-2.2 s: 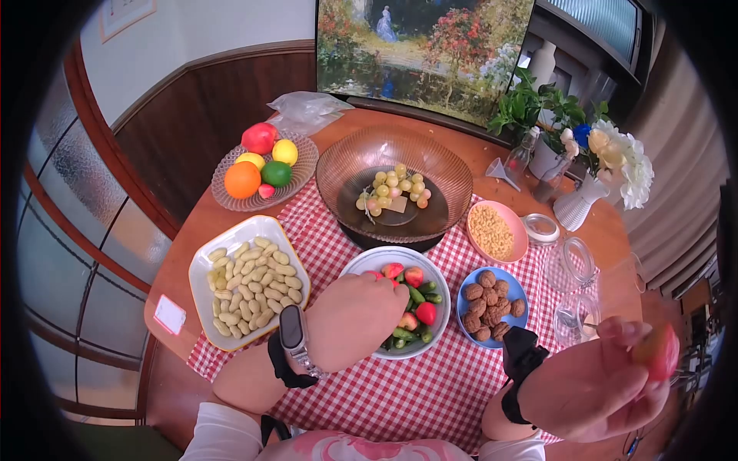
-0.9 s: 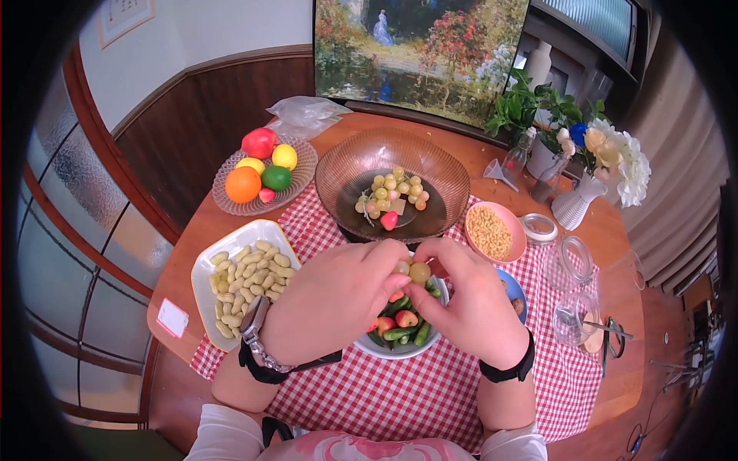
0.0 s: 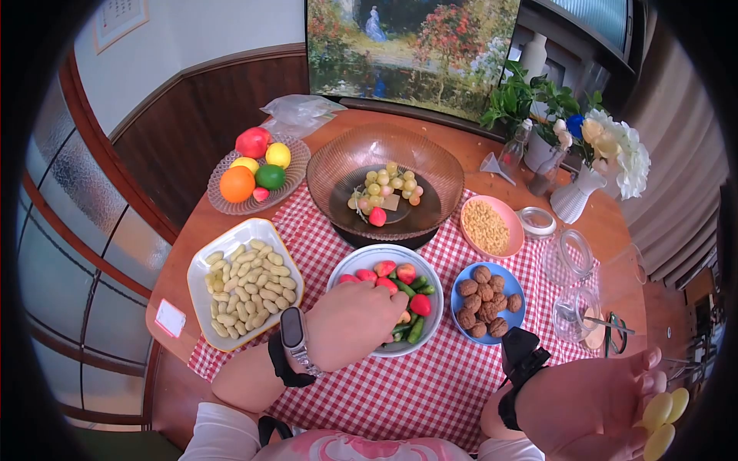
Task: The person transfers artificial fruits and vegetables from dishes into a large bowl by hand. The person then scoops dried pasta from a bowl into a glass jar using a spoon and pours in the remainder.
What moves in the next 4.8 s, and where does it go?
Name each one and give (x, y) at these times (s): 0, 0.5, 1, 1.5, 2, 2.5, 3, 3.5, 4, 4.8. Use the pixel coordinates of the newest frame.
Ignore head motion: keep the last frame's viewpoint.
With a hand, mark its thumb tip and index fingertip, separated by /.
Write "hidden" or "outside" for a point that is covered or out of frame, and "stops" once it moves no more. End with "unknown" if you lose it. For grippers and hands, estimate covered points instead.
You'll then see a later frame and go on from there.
small green grape cluster: (662, 420) (393, 206) stops
small red-yellow peach: hidden hidden hidden (412, 289) (440, 261) (391, 220) stops
mini green cucumber: hidden hidden hidden hidden hidden hidden hidden hidden (429, 277) (388, 216)
left hand: (388, 334)/(389, 309) (381, 346)/(380, 316) (392, 314)/(404, 286) (399, 314)/(418, 269) (389, 374)/(389, 340) (384, 354)/(386, 332) (379, 335)/(374, 318) (385, 325)/(391, 314) (409, 298)/(402, 272) (381, 333)/(386, 311)
right hand: (629, 451)/(660, 426) (532, 237)/(543, 217) (454, 265)/(463, 249) (413, 306)/(433, 268) (440, 284)/(458, 281) (476, 229)/(483, 218) (463, 238)/(465, 233) (448, 245)/(454, 242) (414, 283)/(432, 266) unknown

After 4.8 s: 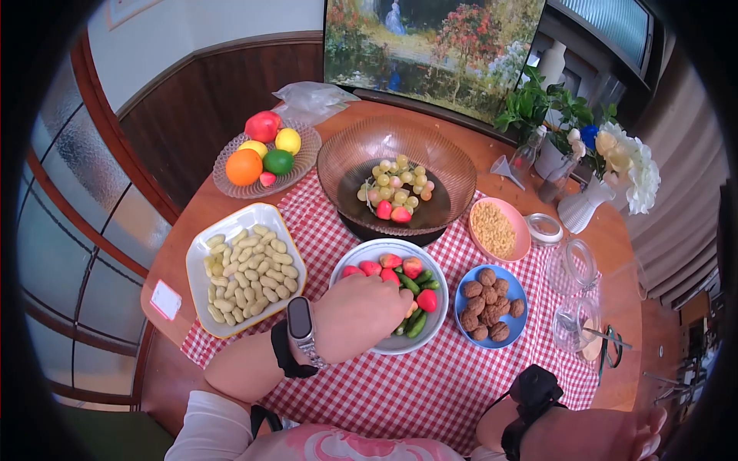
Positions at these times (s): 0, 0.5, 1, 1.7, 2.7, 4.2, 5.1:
mini green cucumber: (409, 208) (384, 167) hidden hidden hidden hidden hidden
small red-yellow peach: (409, 308) (409, 308) (423, 276) (615, 443) (424, 203) stops
left hand: (383, 329)/(389, 307) (379, 322)/(387, 312) (419, 301)/(420, 265) (433, 370)/(422, 347) (401, 337)/(407, 319) (436, 338)/(421, 323) (395, 336)/(401, 318)

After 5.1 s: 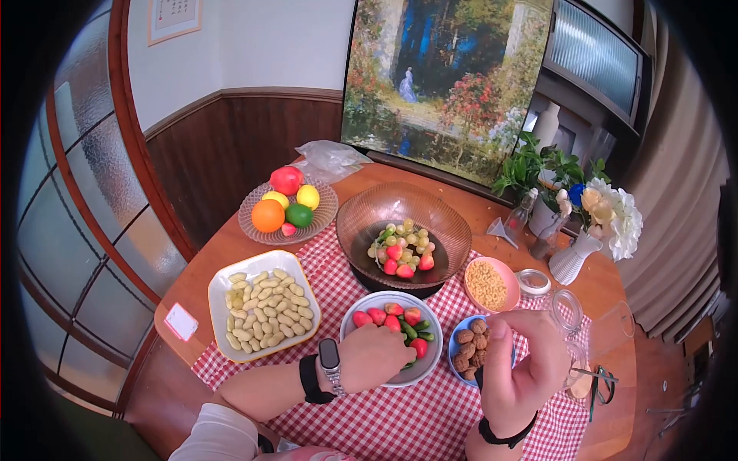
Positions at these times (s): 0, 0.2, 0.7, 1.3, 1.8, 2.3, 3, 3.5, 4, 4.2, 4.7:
mini green cucumber: hidden hidden hidden (427, 329) (429, 279) (428, 228) hidden hidden hidden hidden hidden
mini green cucumber: hidden hidden hidden hidden hidden hidden (441, 327) (451, 336) (593, 436) (528, 350) (414, 224)
left hand: (396, 372)/(402, 357) (388, 368)/(404, 357) (395, 360)/(399, 355) (427, 346)/(437, 309) (393, 369)/(404, 352) (389, 365)/(402, 353) (420, 348)/(429, 322) (428, 349)/(433, 324) (411, 367)/(425, 353) (412, 369)/(425, 356) (403, 364)/(411, 353)
right hand: (495, 329)/(500, 325) (481, 329)/(488, 326) (455, 324)/(463, 323) (442, 338)/(452, 326) outside (529, 330)/(562, 304) (445, 327)/(460, 304) (443, 340)/(455, 327) outside (578, 449)/(611, 418) (513, 315)/(539, 290)

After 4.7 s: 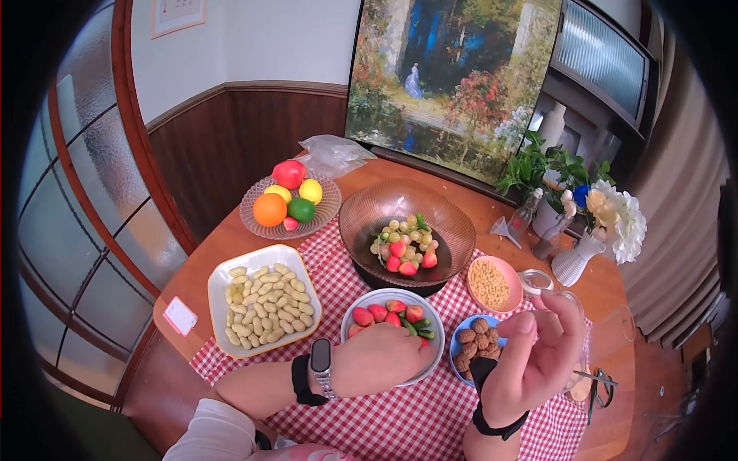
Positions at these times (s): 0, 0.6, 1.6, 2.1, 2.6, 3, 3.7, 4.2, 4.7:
mini green cucumber: hidden hidden (441, 326) (531, 350) (615, 444) (422, 225) stops
small red peach: (356, 331) (356, 331) hidden hidden hidden hidden (430, 334) (469, 326) hidden
left hand: (404, 363)/(413, 352) (399, 368)/(407, 361) (423, 335)/(435, 313) (418, 352)/(416, 320) (377, 357)/(391, 344) (392, 356)/(412, 343) (423, 348)/(433, 317) (429, 359)/(439, 316) (416, 365)/(420, 353)
right hand: (519, 317)/(546, 292) (484, 321)/(490, 316) (445, 334)/(459, 320) (517, 373)/(551, 365) (588, 405)/(618, 394) (450, 325)/(469, 305) (424, 342)/(438, 322) (463, 338)/(486, 330) outside

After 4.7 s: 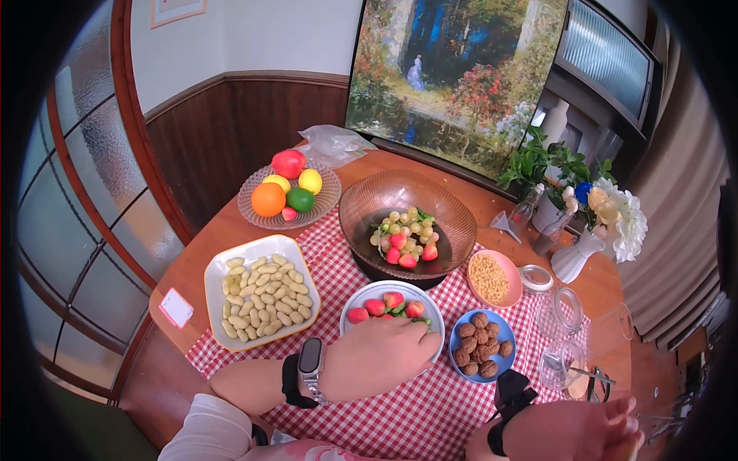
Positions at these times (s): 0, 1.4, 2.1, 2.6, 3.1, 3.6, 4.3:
mini green cucumber: hidden (441, 328) (603, 364) (453, 216) hidden hidden hidden
left hand: (418, 359)/(421, 347) (421, 347)/(427, 327) (432, 348)/(437, 313) (392, 364)/(393, 347) (385, 359)/(393, 350) (411, 348)/(420, 325) (441, 347)/(446, 313)
right hand: outside (475, 327)/(484, 320) (602, 382)/(614, 363) (507, 316)/(517, 298) (524, 322)/(528, 322) (473, 327)/(483, 317) (611, 356)/(640, 344)

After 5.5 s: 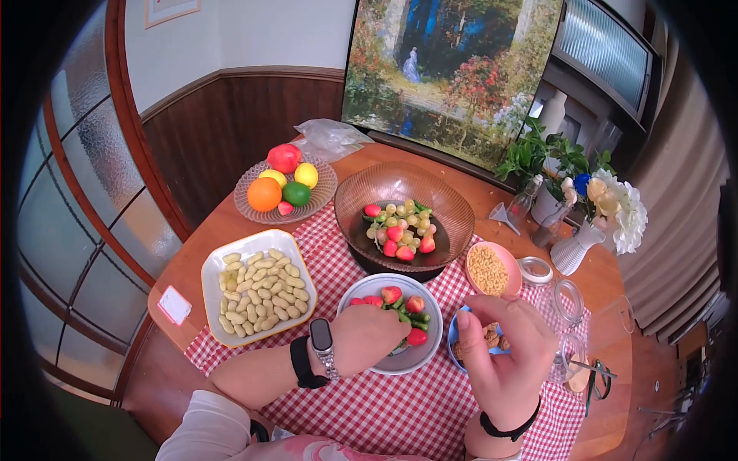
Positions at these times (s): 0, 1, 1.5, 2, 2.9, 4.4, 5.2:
small red-yellow peach: hidden (490, 311) (650, 420) (410, 223) stops
small red peach: (356, 302) hidden hidden hidden (458, 295) (435, 265) (435, 265)
small red peach: (372, 301) (372, 301) (372, 301) (372, 301) (372, 301) (372, 301) (414, 313)
left hand: (386, 343)/(395, 335) (432, 345)/(434, 308) (397, 336)/(397, 313) (390, 343)/(385, 331) (404, 332)/(400, 315) (412, 348)/(416, 330) (402, 331)/(397, 329)
right hand: (459, 320)/(474, 308) (470, 331)/(509, 307) (631, 411)/(648, 395) (546, 293)/(550, 288) (448, 308)/(484, 291) (501, 293)/(508, 291) (422, 334)/(439, 319)

